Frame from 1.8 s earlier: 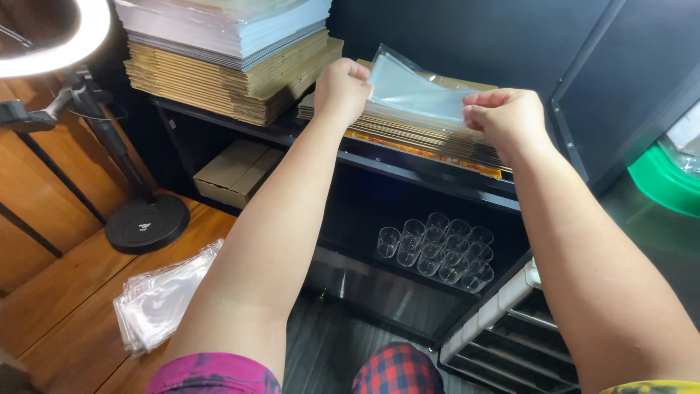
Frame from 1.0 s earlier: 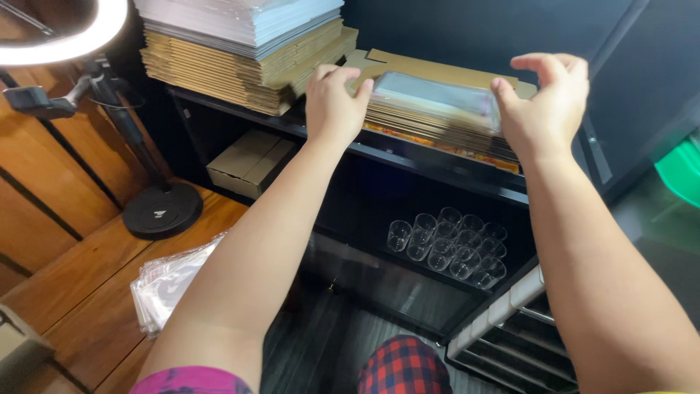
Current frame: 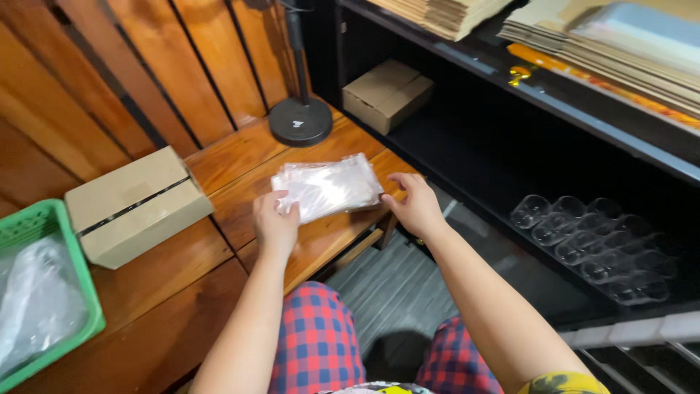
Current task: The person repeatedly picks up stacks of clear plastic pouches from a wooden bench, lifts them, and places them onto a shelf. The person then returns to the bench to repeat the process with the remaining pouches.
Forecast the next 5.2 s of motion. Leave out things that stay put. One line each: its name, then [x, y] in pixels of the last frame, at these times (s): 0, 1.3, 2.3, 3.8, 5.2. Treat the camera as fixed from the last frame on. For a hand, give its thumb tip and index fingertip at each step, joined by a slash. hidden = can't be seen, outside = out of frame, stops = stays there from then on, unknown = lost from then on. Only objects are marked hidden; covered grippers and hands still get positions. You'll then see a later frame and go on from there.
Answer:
stack of clear plastic pouches: [329, 186] [318, 179] [317, 181] [327, 158] outside
left hand: [296, 206]/[284, 194] [297, 202]/[294, 190] [296, 201]/[294, 189] [291, 188]/[288, 169] outside
right hand: [385, 195]/[391, 176] [372, 196]/[364, 188] [371, 197]/[365, 190] [391, 175]/[387, 162] outside

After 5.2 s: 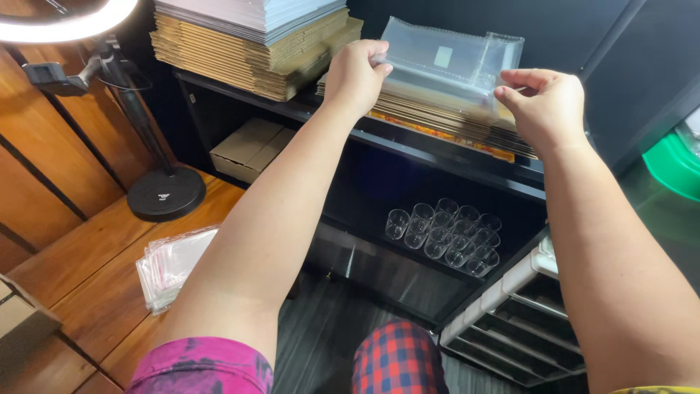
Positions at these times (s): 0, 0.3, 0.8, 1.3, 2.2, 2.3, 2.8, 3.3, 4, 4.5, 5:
stack of clear plastic pouches: [446, 60] [447, 72] [438, 85] [428, 90] stops
left hand: [386, 67]/[386, 44] [387, 72]/[387, 55] [381, 79]/[390, 79] [344, 118]/[345, 104] [158, 291]/[146, 281] [162, 289]/[148, 279] [173, 287]/[154, 279] [156, 288]/[145, 284] [148, 286]/[149, 289] [153, 286]/[149, 287] [151, 280]/[148, 277]
right hand: [494, 89]/[502, 77] [489, 100]/[498, 86] [483, 106]/[487, 105] [473, 83]/[477, 80] [270, 240]/[269, 231] [258, 250]/[259, 236] [244, 259]/[247, 244] [236, 258]/[244, 236] [233, 264]/[234, 250] [235, 260]/[235, 247] [239, 250]/[237, 238]

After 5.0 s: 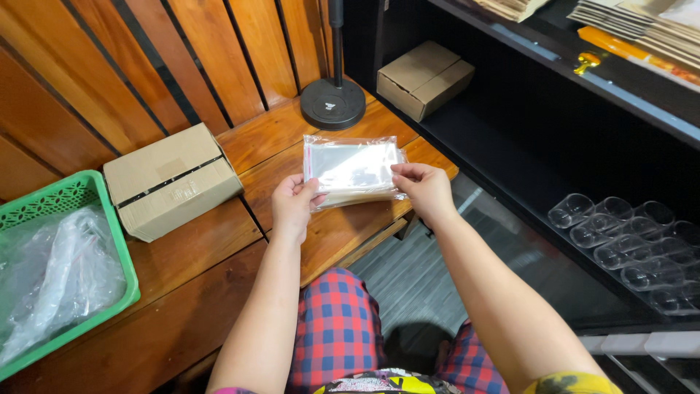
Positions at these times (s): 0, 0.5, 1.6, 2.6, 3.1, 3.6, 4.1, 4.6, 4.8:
stack of clear plastic pouches: [351, 165] [432, 121] outside outside stops
stack of clear plastic pouches: hidden [374, 178] [374, 178] [374, 178] [374, 178] [374, 178] [347, 171] [343, 173] [340, 172]
left hand: [314, 179]/[311, 176] [382, 145]/[379, 137] outside outside [440, 114]/[440, 103] [312, 179]/[306, 170] [312, 186]/[304, 179] [316, 184]/[309, 180] [317, 187]/[306, 171]
right hand: [393, 178]/[394, 166] [490, 151]/[492, 133] outside outside [646, 88]/[664, 68] [432, 165]/[432, 154] [394, 184]/[404, 174] [389, 186]/[397, 181] [387, 185]/[393, 178]

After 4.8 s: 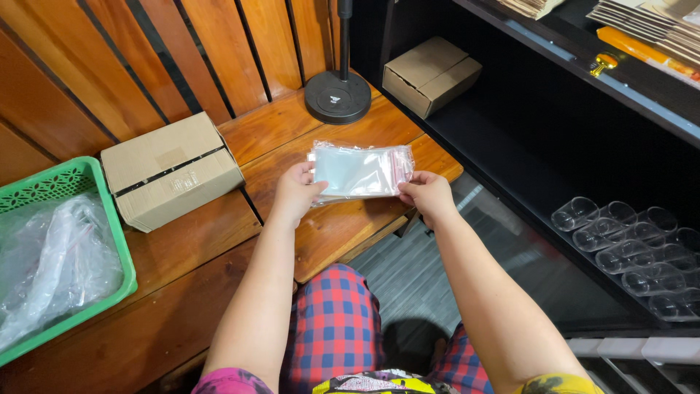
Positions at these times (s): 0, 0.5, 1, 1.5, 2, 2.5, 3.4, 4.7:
stack of clear plastic pouches: [361, 171] [360, 155] [359, 164] [360, 165] [357, 167] [360, 172] [418, 163] outside
left hand: [328, 184]/[316, 168] [323, 170]/[318, 150] [321, 170]/[315, 152] [325, 173]/[319, 156] [328, 173]/[319, 153] [330, 177]/[325, 162] [370, 173]/[369, 147] outside
right hand: [398, 184]/[404, 177] [399, 168]/[406, 157] [399, 170]/[408, 144] [410, 149]/[407, 140] [386, 165]/[388, 152] [392, 183]/[399, 170] [457, 177]/[467, 152] outside

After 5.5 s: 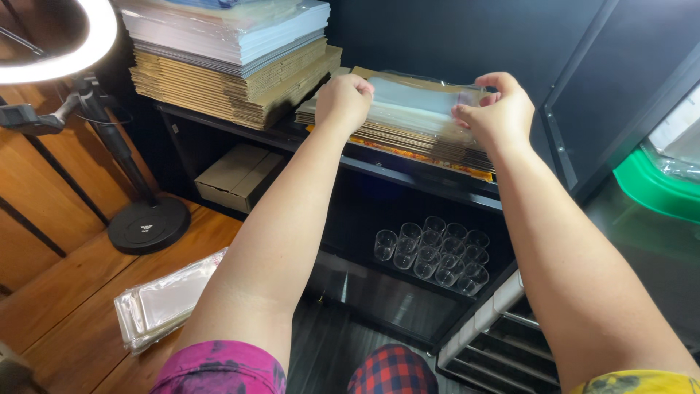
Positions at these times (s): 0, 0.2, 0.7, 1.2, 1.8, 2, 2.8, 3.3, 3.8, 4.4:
stack of clear plastic pouches: [419, 98] [418, 103] [409, 109] stops
left hand: [363, 90]/[374, 95] [366, 94]/[374, 99] [336, 121]/[325, 102] [184, 249]/[162, 235] [167, 327]/[145, 309] [166, 327]/[147, 308] [164, 327]/[153, 308] [168, 329]/[155, 310] [167, 329]/[150, 316] [168, 328]/[148, 322]
right hand: [453, 110]/[477, 83] [454, 117]/[472, 97] [434, 96]/[447, 81] [299, 180]/[294, 177] [217, 306]/[210, 277] [213, 305]/[209, 280] [219, 301]/[210, 280] [224, 299]/[213, 281] [225, 304]/[215, 285] [235, 294]/[240, 282]

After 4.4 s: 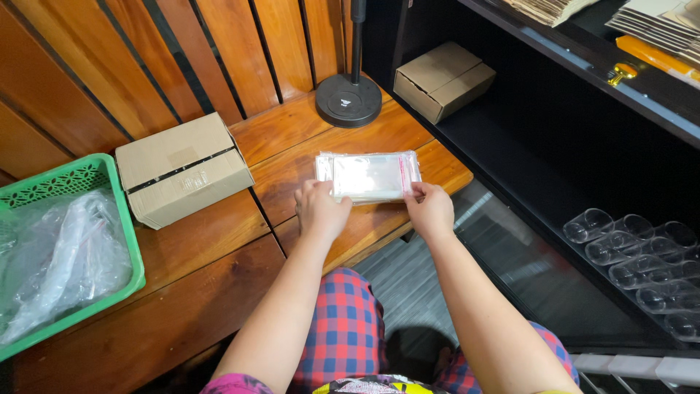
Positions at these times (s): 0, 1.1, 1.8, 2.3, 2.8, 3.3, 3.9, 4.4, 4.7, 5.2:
stack of clear plastic pouches: [371, 175] [367, 169] [374, 171] [452, 157] outside outside outside outside outside outside
left hand: [347, 201]/[332, 189] [343, 188]/[333, 170] [350, 192]/[341, 176] [407, 179]/[392, 150] [591, 105]/[580, 66] outside outside outside outside [635, 69]/[653, 22]
right hand: [404, 198]/[411, 189] [412, 170]/[410, 172] [406, 181]/[429, 160] [490, 175]/[507, 148] outside outside outside outside outside outside

